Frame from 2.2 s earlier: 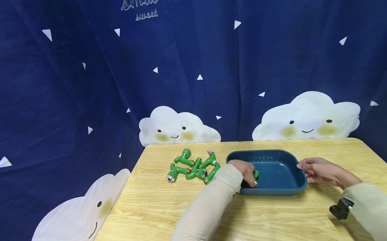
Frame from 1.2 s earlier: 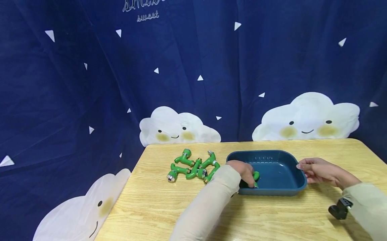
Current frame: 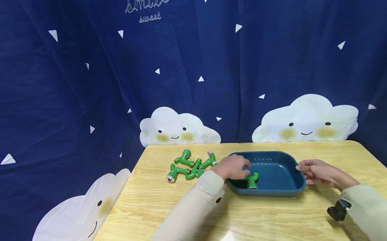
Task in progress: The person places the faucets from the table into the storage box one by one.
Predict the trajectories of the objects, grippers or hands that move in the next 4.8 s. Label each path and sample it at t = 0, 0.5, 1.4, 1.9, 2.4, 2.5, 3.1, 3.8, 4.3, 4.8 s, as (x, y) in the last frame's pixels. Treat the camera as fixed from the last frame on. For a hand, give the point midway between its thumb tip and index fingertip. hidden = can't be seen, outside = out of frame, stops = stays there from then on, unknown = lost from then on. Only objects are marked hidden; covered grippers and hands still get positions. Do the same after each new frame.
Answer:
left hand: (252, 170) (245, 166) (221, 159) (220, 163) (221, 168) (221, 168) (223, 166) (224, 170) (225, 173) (224, 177)

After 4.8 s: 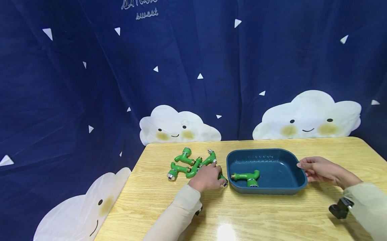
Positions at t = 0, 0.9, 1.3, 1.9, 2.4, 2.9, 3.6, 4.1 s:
green faucet: (221, 178) (218, 183) (214, 186) stops
left hand: (225, 175) (223, 184) (220, 186) (220, 186) (220, 186) (219, 190) stops

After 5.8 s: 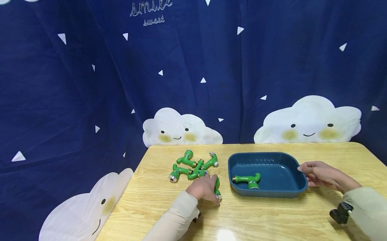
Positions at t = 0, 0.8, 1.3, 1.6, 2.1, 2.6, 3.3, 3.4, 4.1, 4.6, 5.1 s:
green faucet: (216, 187) (215, 186) (214, 181) (215, 178) (215, 171) (217, 169) (220, 161) (221, 160) (232, 159) (243, 162) (251, 166)
left hand: (220, 190) (218, 189) (218, 182) (218, 178) (218, 171) (220, 168) (223, 162) (225, 161) (234, 160) (244, 163) (254, 166)

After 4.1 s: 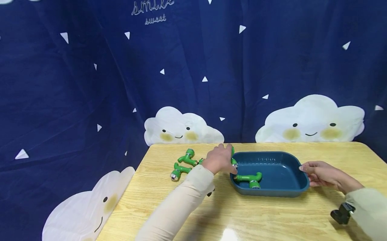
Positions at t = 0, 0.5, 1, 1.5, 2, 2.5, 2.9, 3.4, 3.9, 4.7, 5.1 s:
green faucet: (233, 159) (244, 161) (252, 165) (260, 166) (267, 168) (277, 170) (282, 173) (286, 175) (287, 176) stops
left hand: (236, 159) (245, 163) (256, 165) (264, 168) (271, 172) (282, 174) (287, 176) (291, 179) (291, 182) (289, 186) (289, 186)

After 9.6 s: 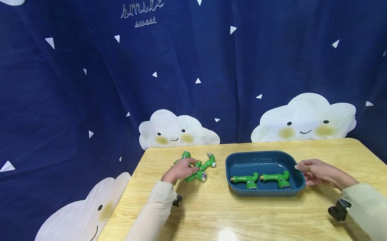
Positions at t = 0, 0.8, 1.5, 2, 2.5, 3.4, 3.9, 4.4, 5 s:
left hand: (199, 165) (186, 168) (186, 170) (186, 171) (185, 172) (178, 178) stops

